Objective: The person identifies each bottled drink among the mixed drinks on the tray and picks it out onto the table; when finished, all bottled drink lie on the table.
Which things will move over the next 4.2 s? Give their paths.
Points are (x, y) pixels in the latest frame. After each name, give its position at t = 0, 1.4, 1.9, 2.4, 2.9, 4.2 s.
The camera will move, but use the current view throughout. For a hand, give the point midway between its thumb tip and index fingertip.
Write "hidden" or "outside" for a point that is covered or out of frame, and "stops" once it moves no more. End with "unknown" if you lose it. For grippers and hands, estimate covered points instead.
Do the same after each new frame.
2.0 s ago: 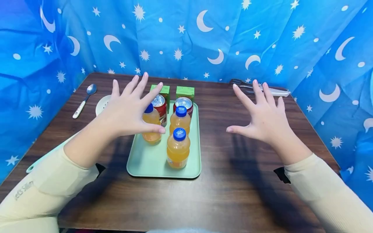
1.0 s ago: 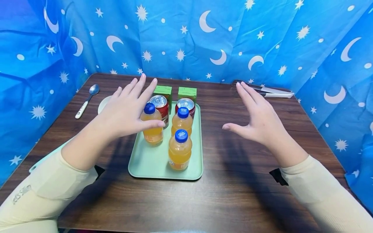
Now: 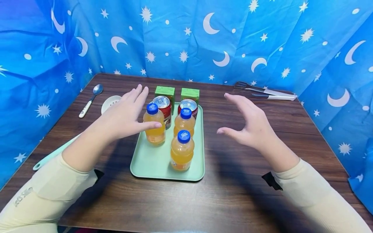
left hand: (156, 106) (144, 123) (143, 131) (143, 136) (144, 139) (143, 141)
right hand: (224, 112) (211, 126) (207, 129) (199, 137) (194, 141) (182, 150)

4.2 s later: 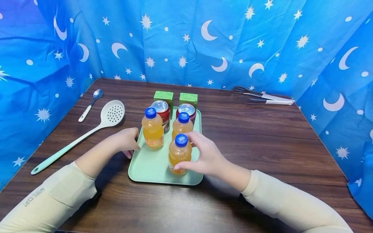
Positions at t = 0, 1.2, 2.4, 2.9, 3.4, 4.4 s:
orange drink bottle with blue cap: (180, 155) (180, 156) (181, 153) (183, 152) (184, 152) (192, 149)
right hand: (179, 153) (179, 151) (180, 149) (181, 147) (182, 148) (191, 144)

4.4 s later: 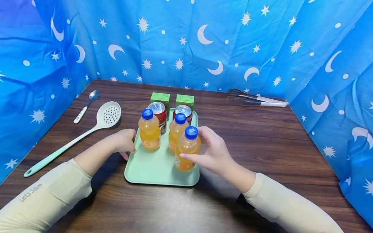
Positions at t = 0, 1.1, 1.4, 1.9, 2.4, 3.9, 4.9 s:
orange drink bottle with blue cap: (188, 150) (197, 145) (198, 143) (201, 141) (204, 138) (215, 128) (219, 125)
right hand: (187, 145) (197, 140) (198, 138) (202, 136) (205, 132) (217, 120) (221, 117)

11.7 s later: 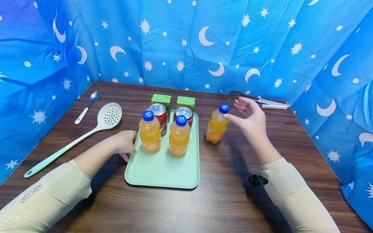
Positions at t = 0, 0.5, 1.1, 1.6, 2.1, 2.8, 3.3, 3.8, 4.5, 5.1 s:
right hand: (234, 106) (234, 102) (230, 98) (221, 100) (214, 102) (206, 108) (200, 111) (197, 114) (193, 119) (189, 121)

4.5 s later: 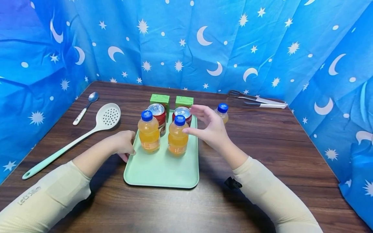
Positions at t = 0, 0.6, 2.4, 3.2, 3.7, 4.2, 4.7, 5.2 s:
right hand: (191, 118) (188, 121) (180, 126) (179, 128) stops

